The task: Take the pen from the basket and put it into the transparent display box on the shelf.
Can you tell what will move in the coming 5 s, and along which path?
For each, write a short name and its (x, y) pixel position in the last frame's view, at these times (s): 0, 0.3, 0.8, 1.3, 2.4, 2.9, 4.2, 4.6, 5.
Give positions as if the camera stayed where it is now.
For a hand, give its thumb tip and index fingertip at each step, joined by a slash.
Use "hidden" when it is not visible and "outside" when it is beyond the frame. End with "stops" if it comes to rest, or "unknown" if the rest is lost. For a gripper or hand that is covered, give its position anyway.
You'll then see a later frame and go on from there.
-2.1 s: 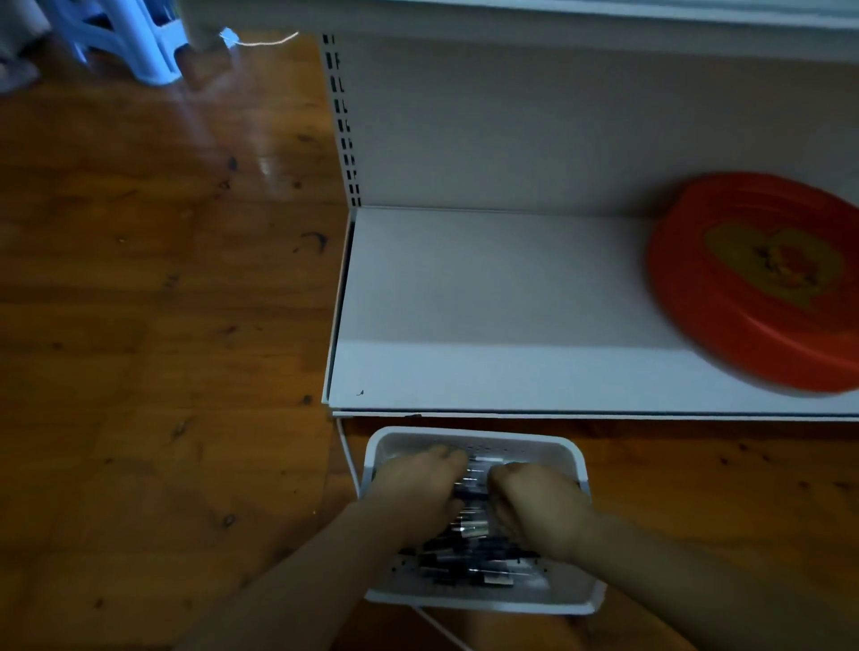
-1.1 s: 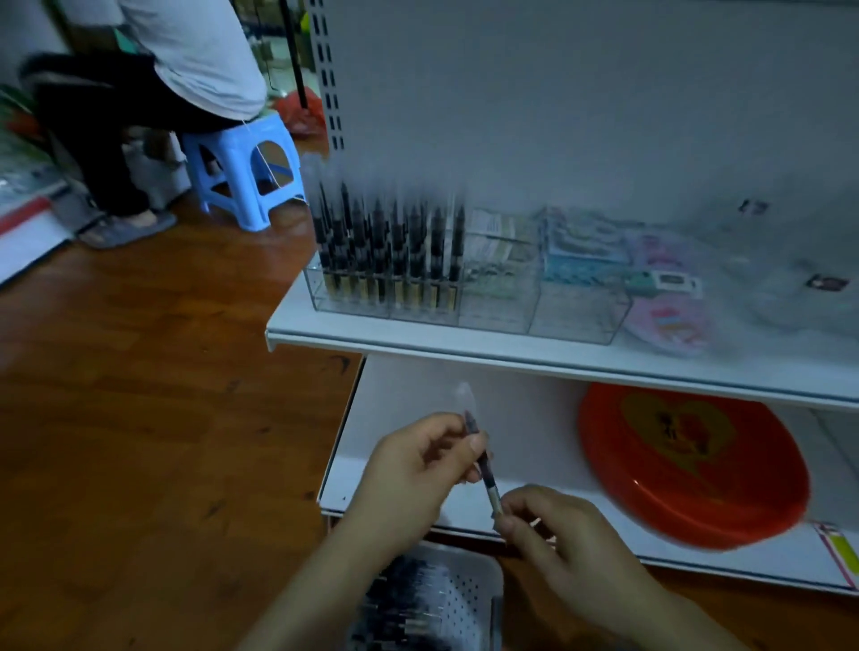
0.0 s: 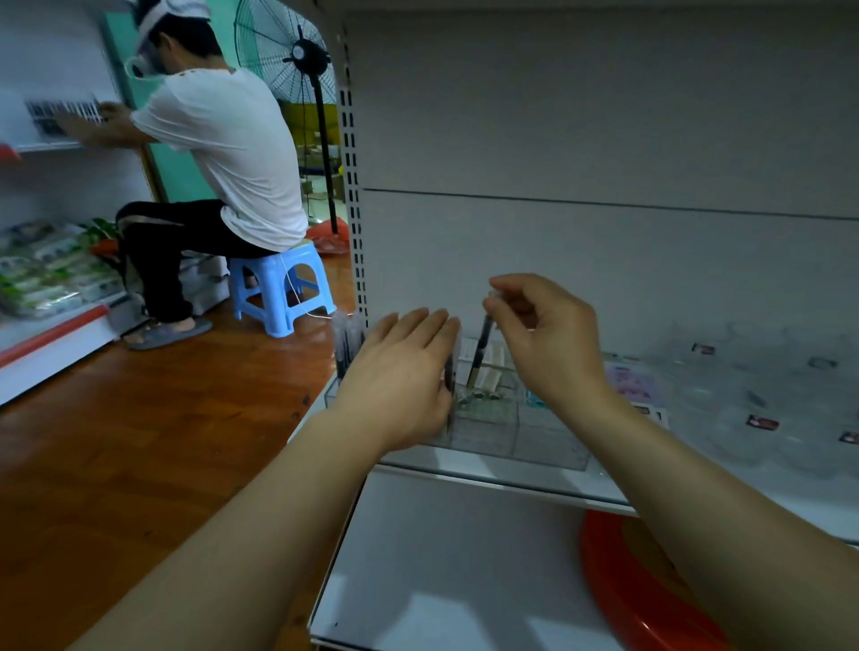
black pen with clear cap: (479, 349) (471, 354) (469, 365) stops
black pen with clear cap: hidden hidden hidden hidden hidden hidden (482, 518) (504, 443) (501, 339)
left hand: (445, 377)/(457, 306) (442, 373)/(455, 308) (438, 362)/(449, 302) (456, 480)/(453, 474) outside outside (488, 488)/(491, 468) (515, 417)/(513, 391) (465, 367)/(455, 301)
right hand: (492, 297)/(491, 279) (470, 314)/(469, 299) (477, 358)/(470, 306) (489, 492)/(484, 461) outside outside (503, 476)/(494, 448) (519, 387)/(517, 366) (519, 292)/(519, 275)

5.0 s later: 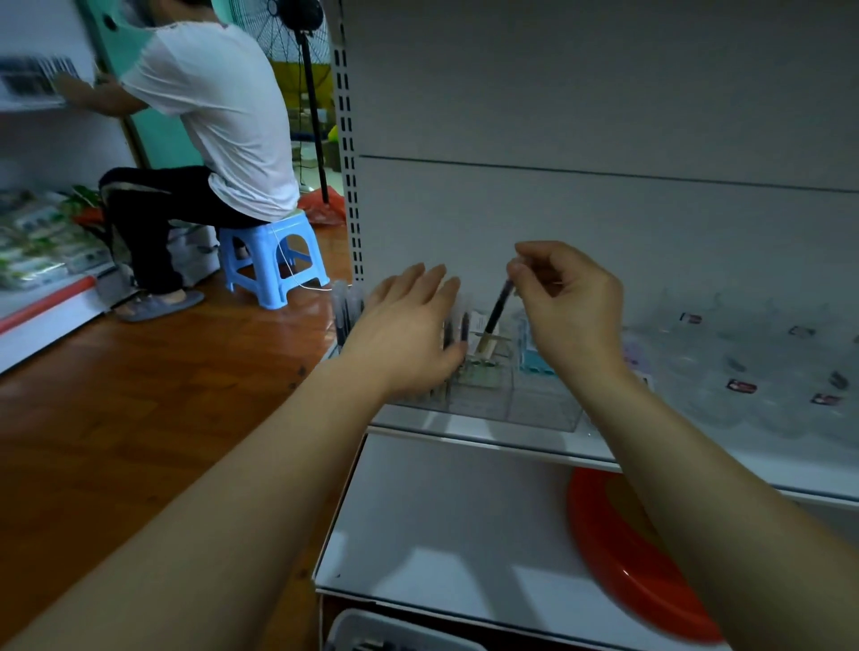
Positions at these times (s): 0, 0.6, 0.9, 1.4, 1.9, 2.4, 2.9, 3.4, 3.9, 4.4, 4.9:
black pen with clear cap: (498, 309) (479, 340) stops
black pen with clear cap: hidden hidden hidden hidden hidden hidden hidden hidden hidden outside (459, 565)
left hand: (463, 335)/(454, 271) (452, 342)/(452, 277) (451, 343)/(450, 280) (446, 339)/(449, 280) (468, 346)/(468, 331) (434, 513)/(434, 502) (397, 643)/(390, 645) outside outside outside (439, 609)/(441, 600)
right hand: (517, 262)/(517, 245) (481, 304)/(480, 292) (488, 304)/(487, 294) (488, 305)/(487, 282) (502, 354)/(506, 322) (454, 530)/(454, 496) outside/(418, 646) outside outside outside (465, 541)/(478, 508)

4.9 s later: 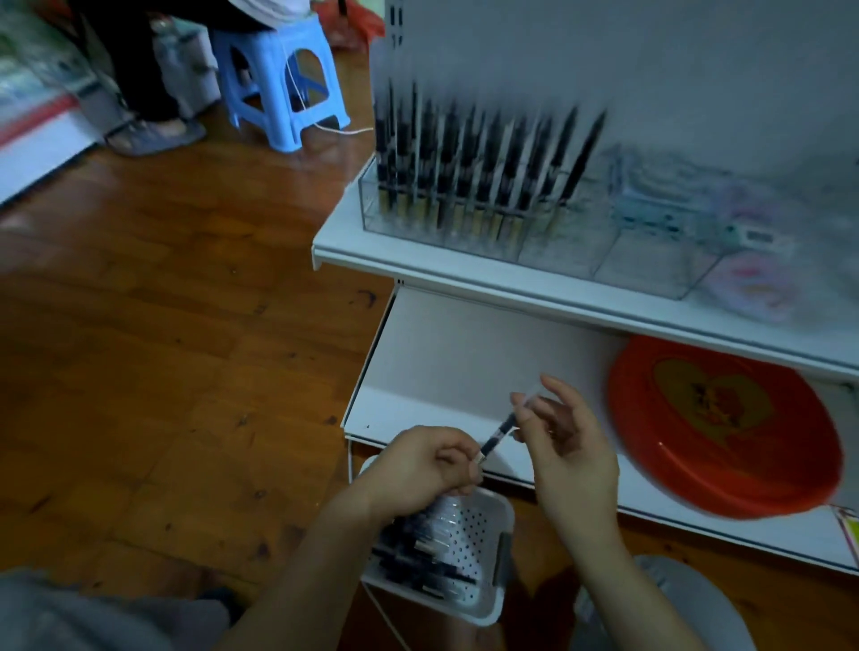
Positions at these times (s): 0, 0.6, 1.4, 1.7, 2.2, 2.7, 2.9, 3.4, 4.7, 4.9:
black pen with clear cap: (502, 432) (690, 214) (601, 171) (590, 179) (594, 174) (598, 168) stops
black pen with clear cap: hidden hidden hidden hidden hidden hidden hidden hidden (444, 497) (463, 473)
left hand: (479, 471)/(481, 463) (598, 214)/(593, 211) (566, 154)/(622, 53) (567, 142)/(608, 59) (650, 131)/(638, 113) (509, 373)/(500, 354) (454, 425)/(453, 412) (424, 521)/(418, 499) (415, 504)/(418, 497) (429, 493)/(437, 488)
right hand: (518, 411)/(538, 379) (765, 163)/outside (620, 153)/(636, 82) (610, 158)/(633, 65) (633, 208)/(673, 146) (532, 405)/(542, 370) (500, 460)/(508, 425) (446, 530)/(452, 497) (473, 483)/(466, 480) (496, 456)/(497, 443)

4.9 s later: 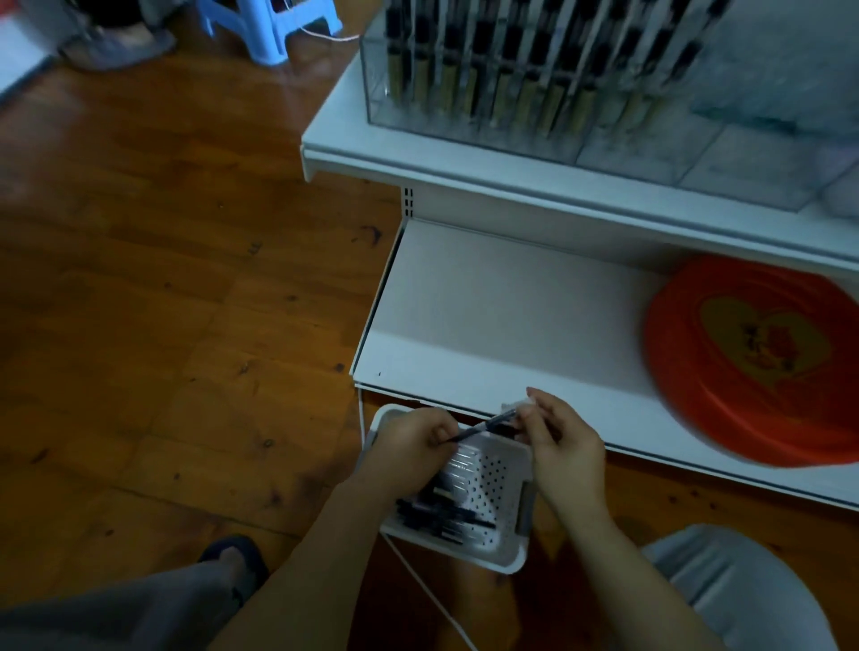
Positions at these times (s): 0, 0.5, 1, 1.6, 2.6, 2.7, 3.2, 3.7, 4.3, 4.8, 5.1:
black pen with clear cap: (486, 424) (570, 342) (807, 137) outside (760, 7) stops
black pen with clear cap: hidden hidden hidden hidden hidden hidden hidden hidden hidden (456, 455) (489, 417)
left hand: (449, 446)/(460, 442) (531, 383)/(527, 378) (724, 230)/(698, 225) outside outside outside (534, 311)/(524, 304) (450, 460)/(450, 444) (427, 494)/(423, 455) (422, 465)/(431, 438) (451, 428)/(455, 429)
right hand: (525, 407)/(525, 393) (642, 328)/(658, 286) outside outside outside outside (551, 353)/(552, 315) (479, 456)/(483, 430) (452, 484)/(458, 464) (488, 454)/(480, 461) (540, 403)/(533, 392)

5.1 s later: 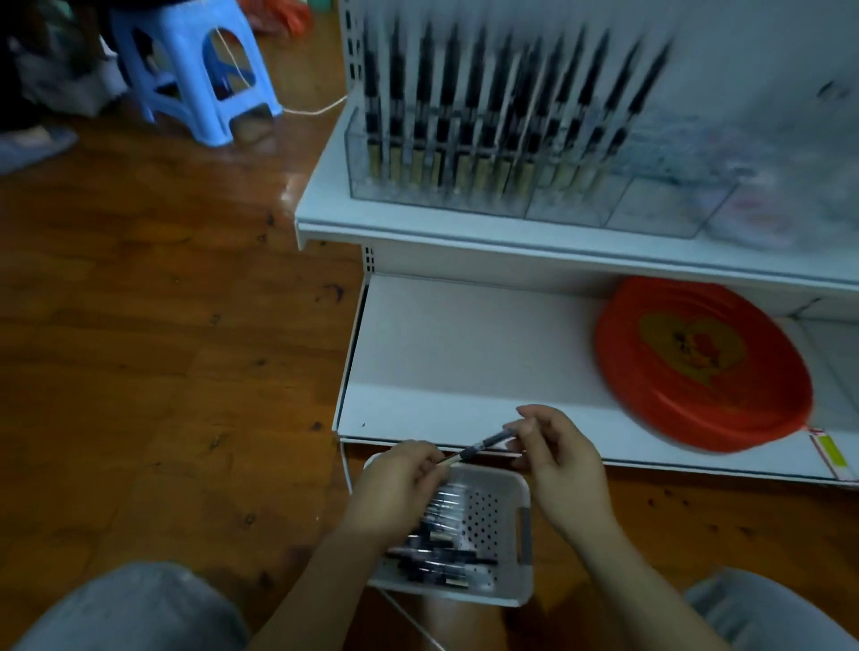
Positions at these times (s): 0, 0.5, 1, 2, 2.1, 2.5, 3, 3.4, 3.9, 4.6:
black pen with clear cap: (481, 446) (585, 329) outside (572, 81) (573, 80) hidden hidden hidden hidden hidden
left hand: (446, 463)/(449, 464) (552, 372)/(544, 375) (601, 55)/outside (534, 72)/outside (538, 68)/outside (649, 7)/outside (558, 362)/(539, 376) (465, 482)/(456, 489) (420, 537)/(420, 523) (456, 442)/(454, 443)
right hand: (525, 424)/(517, 414) (621, 304)/(647, 247) outside (595, 39)/outside (587, 56)/outside (636, 72)/(635, 35) (560, 383)/(556, 359) (471, 495)/(462, 474) (463, 529)/(450, 517) (498, 463)/(504, 458)

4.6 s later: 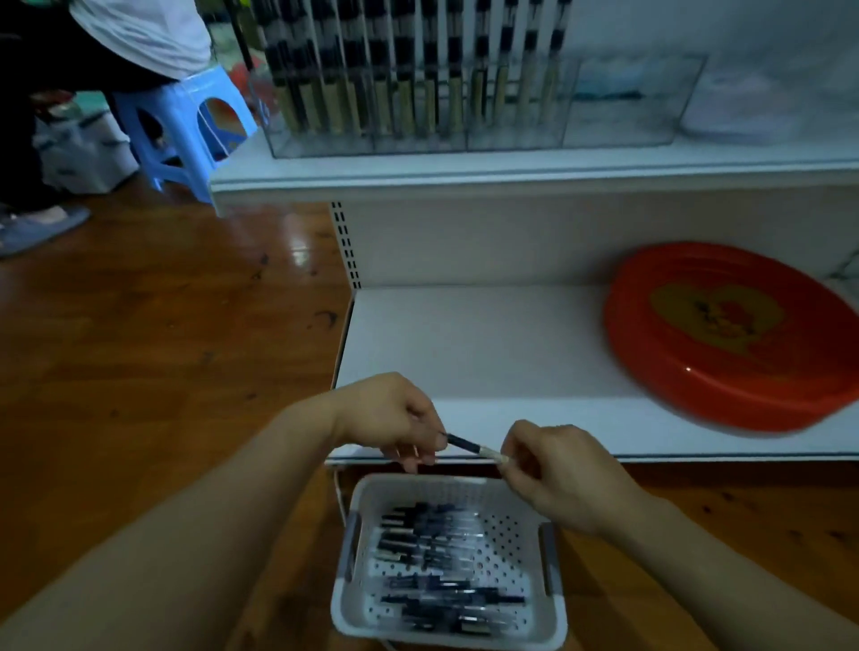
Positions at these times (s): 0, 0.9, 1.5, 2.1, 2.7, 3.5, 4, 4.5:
black pen with clear cap: (463, 443) (570, 61) outside outside outside hidden hidden hidden
left hand: (443, 440)/(442, 444) (562, 95)/(580, 97) (486, 53)/outside (481, 43)/outside (469, 208)/(460, 209) (432, 568)/(434, 551) (429, 574)/(438, 554) (476, 429)/(481, 424)
right hand: (497, 463)/(505, 458) (592, 55)/outside outside outside (512, 262)/(510, 237) (491, 583)/(489, 570) (499, 566)/(489, 553) (495, 481)/(498, 481)

